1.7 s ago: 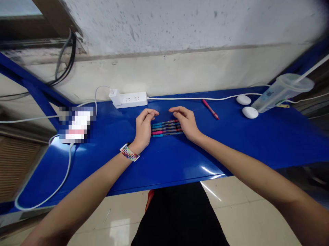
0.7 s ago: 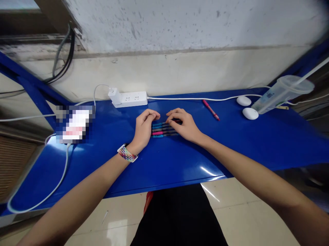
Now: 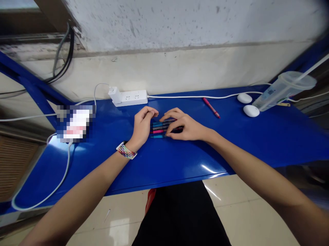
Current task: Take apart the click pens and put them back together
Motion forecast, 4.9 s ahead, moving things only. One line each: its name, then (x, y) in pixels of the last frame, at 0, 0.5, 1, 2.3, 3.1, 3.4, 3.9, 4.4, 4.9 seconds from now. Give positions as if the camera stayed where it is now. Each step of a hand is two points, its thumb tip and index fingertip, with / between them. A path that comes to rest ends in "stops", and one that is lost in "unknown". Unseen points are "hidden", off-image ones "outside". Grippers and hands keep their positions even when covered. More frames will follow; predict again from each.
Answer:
teal click pen: (166, 136) (166, 137) (165, 111) (164, 106) (165, 100) stops
left hand: (154, 112)/(158, 114) (158, 112)/(160, 116) (160, 112)/(161, 112) (151, 103)/(151, 117) (147, 107)/(145, 102) stops
right hand: (167, 136)/(167, 138) (170, 139)/(174, 138) (174, 109)/(175, 110) (179, 104)/(179, 103) (187, 99)/(187, 98) (188, 99)/(189, 96) stops

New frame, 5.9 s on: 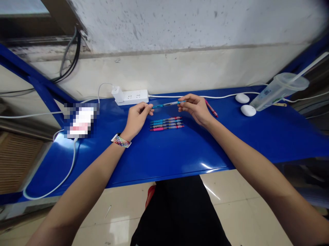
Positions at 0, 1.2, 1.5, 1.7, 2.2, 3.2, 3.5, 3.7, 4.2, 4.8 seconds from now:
left hand: (153, 104)/(152, 113) (158, 110)/(157, 101) (159, 111)/(159, 108) (159, 110)/(158, 107) (159, 109)/(157, 106) (159, 108)/(157, 104) (159, 108)/(158, 104) (158, 108)/(158, 103) (156, 108)/(154, 104) (155, 108)/(153, 104)
right hand: (179, 103)/(180, 101) (178, 105)/(179, 103) (179, 107)/(179, 104) (181, 101)/(176, 99) (182, 98)/(175, 98) (185, 99)/(179, 97) (188, 98)/(180, 98) (186, 99)/(180, 99) (187, 98)/(180, 97) (185, 99)/(180, 95)

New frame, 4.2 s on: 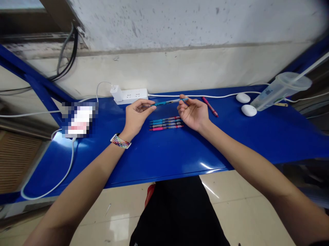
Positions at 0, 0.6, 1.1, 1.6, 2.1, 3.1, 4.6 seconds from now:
teal click pen: (169, 102) (169, 102) (170, 101) (170, 101) (171, 101) (170, 101) (167, 116)
left hand: (156, 107)/(154, 104) (155, 107)/(153, 103) (155, 107)/(153, 104) (155, 107)/(154, 104) (155, 107)/(154, 104) (156, 108)/(154, 105) (156, 118)/(159, 117)
right hand: (187, 98)/(180, 97) (186, 98)/(180, 94) (186, 96)/(179, 96) (186, 98)/(181, 95) (186, 96)/(180, 95) (186, 97)/(181, 95) (178, 114)/(174, 116)

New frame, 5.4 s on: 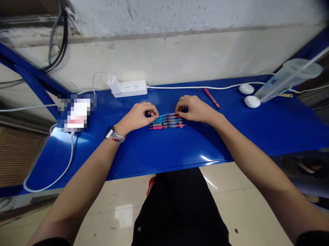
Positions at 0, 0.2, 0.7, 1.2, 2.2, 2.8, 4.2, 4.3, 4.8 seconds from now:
pink click pen: (167, 126) (167, 126) (166, 129) (167, 131) (163, 100) (163, 98) (164, 93) stops
left hand: (158, 116)/(158, 117) (157, 118)/(158, 119) (158, 115)/(158, 117) (158, 114)/(159, 116) (156, 102)/(157, 102) (157, 100)/(154, 100) (151, 96)/(148, 97) (150, 97)/(147, 94) (147, 91)/(144, 97)
right hand: (179, 112)/(177, 115) (180, 114)/(178, 116) (170, 127)/(173, 127) (169, 133)/(171, 133) (176, 95)/(179, 97) (176, 95)/(180, 95) (182, 89)/(184, 90) (184, 88)/(186, 89) (186, 87)/(188, 87)

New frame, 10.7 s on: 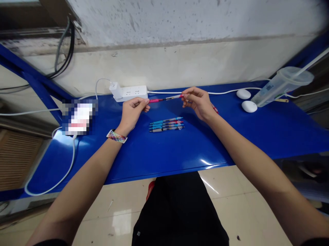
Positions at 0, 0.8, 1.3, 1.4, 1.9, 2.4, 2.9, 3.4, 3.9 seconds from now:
left hand: (150, 99)/(148, 105) (150, 97)/(150, 110) (152, 101)/(149, 108) (154, 105)/(150, 103) (152, 102)/(152, 100) (154, 106)/(152, 99) (155, 107)/(152, 103) (155, 106)/(153, 105) (154, 104)/(152, 102)
right hand: (182, 96)/(183, 95) (178, 100)/(179, 98) (178, 101)/(179, 100) (178, 100)/(180, 99) (177, 100)/(179, 99) (178, 101)/(180, 100) (178, 102)/(180, 101) (178, 102)/(181, 101) (182, 96)/(174, 96)

